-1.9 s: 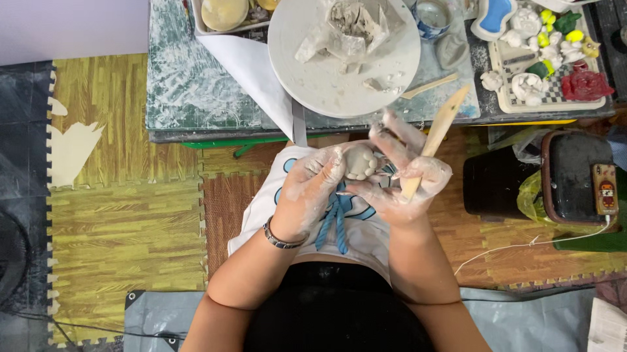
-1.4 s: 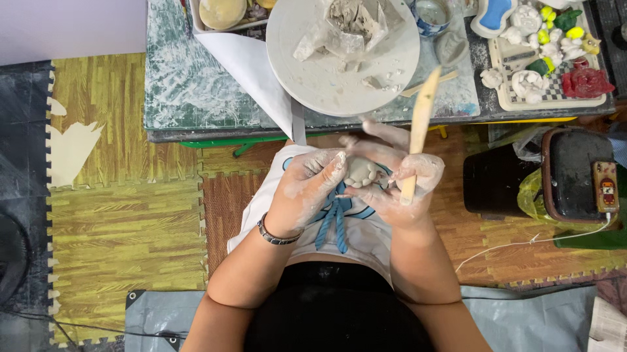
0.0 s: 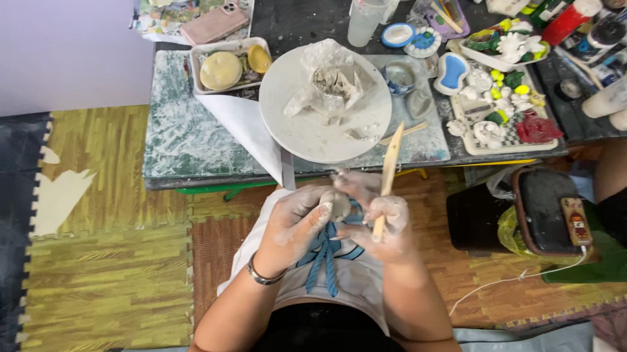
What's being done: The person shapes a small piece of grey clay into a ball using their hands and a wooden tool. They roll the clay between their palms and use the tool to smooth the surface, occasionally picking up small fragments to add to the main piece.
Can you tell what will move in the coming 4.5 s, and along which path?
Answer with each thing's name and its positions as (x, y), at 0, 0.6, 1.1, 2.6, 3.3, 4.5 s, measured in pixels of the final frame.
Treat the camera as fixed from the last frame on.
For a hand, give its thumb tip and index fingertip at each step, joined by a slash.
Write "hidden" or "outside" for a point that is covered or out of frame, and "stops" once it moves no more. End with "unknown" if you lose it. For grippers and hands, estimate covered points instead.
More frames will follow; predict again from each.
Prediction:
grey clay ball: (337, 205) (347, 209) (343, 209) (322, 176) (310, 151) (313, 157)
wooden sculpting knife: (389, 180) (413, 182) (407, 193) hidden (363, 184) (369, 188)
left hand: (328, 210)/(338, 206) (333, 210)/(348, 186) (332, 207)/(345, 189) (328, 193)/(324, 165) (299, 155)/(315, 149) (298, 159)/(318, 159)
right hand: (335, 236)/(370, 215) (333, 228)/(372, 217) (337, 230)/(369, 211) (455, 104)/(444, 108) (407, 170)/(387, 181) (409, 179)/(388, 187)

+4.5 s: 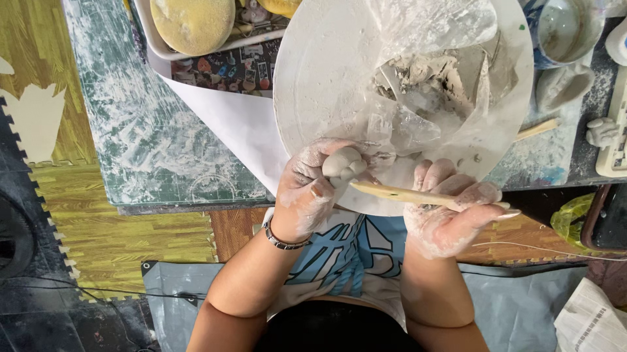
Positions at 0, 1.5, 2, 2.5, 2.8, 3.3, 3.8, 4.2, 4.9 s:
grey clay ball: (344, 164) (361, 165) (367, 175) (348, 174) (363, 163) (359, 196) (367, 195) (365, 189) (359, 196)
wooden sculpting knife: (423, 198) (385, 136) (389, 119) (530, 131) (575, 191) outside (356, 91) (294, 75) (278, 54)
left hand: (319, 189)/(352, 152) (328, 164)/(368, 138) (344, 162)/(371, 152) (354, 201)/(349, 148) (373, 184)/(356, 148) (362, 212)/(356, 173) (378, 213)/(352, 175) (374, 206)/(352, 165) (373, 214)/(347, 170)
right hand: (498, 218)/(455, 207) (346, 199)/(382, 188) (339, 194)/(393, 181) (425, 189)/(475, 187) (507, 184)/(552, 197) (527, 179)/(575, 177) (369, 138)/(364, 128) (323, 146)/(322, 122) (287, 118)/(315, 106)

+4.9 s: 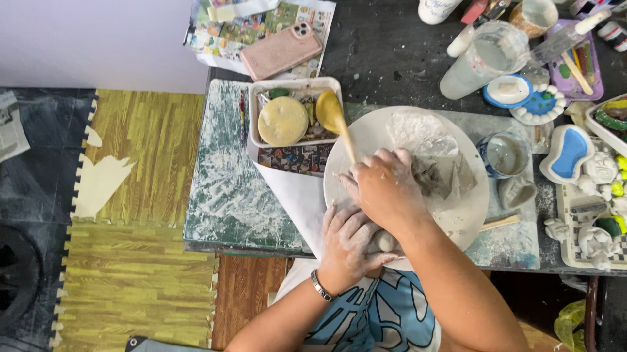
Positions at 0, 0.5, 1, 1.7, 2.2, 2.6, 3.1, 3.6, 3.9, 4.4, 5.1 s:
grey clay ball: (387, 242) (384, 241) (388, 246) (395, 251) (404, 262) (399, 260) (394, 248) stops
wooden sculpting knife: (348, 142) (361, 144) (356, 167) stops
printed photo collage sheet: (296, 188) (293, 187) (295, 206) (295, 208) (296, 205) (294, 209) (295, 208) (296, 199) stops
small grey clay fragment: (432, 241) (432, 241) (432, 241) (432, 241) (432, 241) (432, 241) (432, 241) (432, 241) (432, 241) (432, 241) (448, 242)
left hand: (397, 258)/(379, 221) (356, 274)/(347, 230) (291, 255)/(272, 261) (284, 255)/(254, 268) (345, 256)/(331, 244) (343, 253)/(332, 236) (348, 259)/(337, 235) (390, 282)/(384, 236) (393, 290)/(382, 234) (386, 289)/(372, 232) (372, 265)/(359, 225)
right hand: (342, 181)/(359, 177) (353, 187)/(360, 171) (385, 268)/(396, 244) (382, 265)/(404, 240) (390, 276)/(406, 248) (389, 280)/(403, 244) (391, 272)/(410, 230) (391, 265)/(411, 234) (391, 267)/(412, 235) (430, 256)/(449, 235) (450, 244)/(447, 240)

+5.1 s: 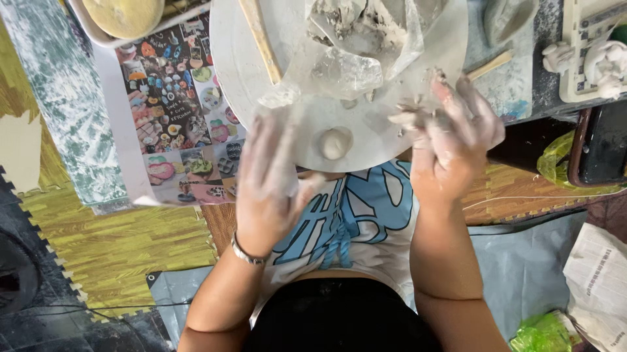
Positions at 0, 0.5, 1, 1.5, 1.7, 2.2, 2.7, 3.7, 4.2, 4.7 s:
small grey clay fragment: (409, 114) (380, 139) hidden hidden hidden (389, 107) stops
left hand: (313, 175)/(284, 127) (390, 169)/(359, 115) (376, 144)/(385, 111) (388, 122)/(390, 91) (385, 121)/(388, 77) (365, 198)/(363, 166) (361, 228)/(363, 210) (359, 210)/(359, 205) (356, 213)/(360, 203) (348, 220)/(356, 214)
right hand: (411, 116)/(407, 111) (400, 123)/(394, 132) (410, 116)/(400, 113) (480, 93)/(473, 89) (472, 93)/(469, 89) (395, 190)/(408, 176) (349, 226)/(355, 209) (400, 232)/(386, 176) (385, 248)/(372, 190) (359, 247)/(356, 204)

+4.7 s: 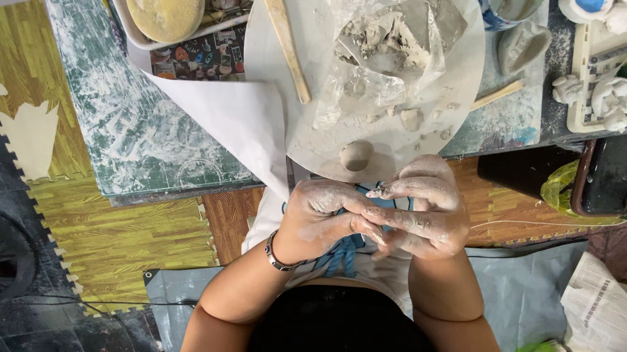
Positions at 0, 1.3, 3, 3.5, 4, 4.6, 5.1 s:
left hand: (365, 225)/(373, 220) (254, 149)/(328, 92) (290, 171)/(314, 163) (305, 170)/(324, 157) (287, 147)/(311, 142) (337, 171)/(354, 168) (343, 173)/(354, 170)
right hand: (374, 251)/(375, 210) (329, 248)/(324, 214) unknown

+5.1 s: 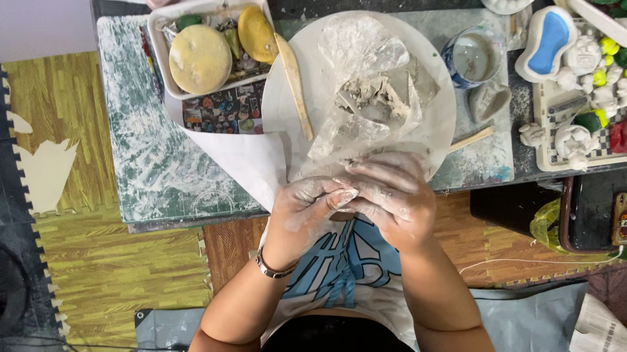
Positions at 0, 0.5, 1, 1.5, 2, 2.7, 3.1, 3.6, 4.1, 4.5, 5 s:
grey clay ball: (355, 189) (355, 189) (355, 189) (355, 189) (355, 189) (355, 189) (355, 189) (355, 189) (355, 189) (349, 183) (360, 207)
left hand: (343, 197)/(352, 194) (345, 193)/(350, 195) (354, 199)/(359, 192) (343, 190)/(347, 192) (352, 209)/(350, 208) (349, 205)/(356, 206) (346, 203)/(353, 204) (346, 206)/(362, 205) (333, 208)/(339, 185) (353, 212)/(347, 165) (359, 233)/(362, 185)
right hand: (347, 206)/(350, 180) (353, 199)/(356, 188) (357, 200)/(369, 188) (353, 209)/(371, 180) (351, 215)/(357, 193) (351, 215)/(366, 196) (356, 200)/(366, 189) (353, 208)/(355, 182) (365, 216)/(376, 190) (394, 200)/(407, 176) (375, 231)/(378, 200)

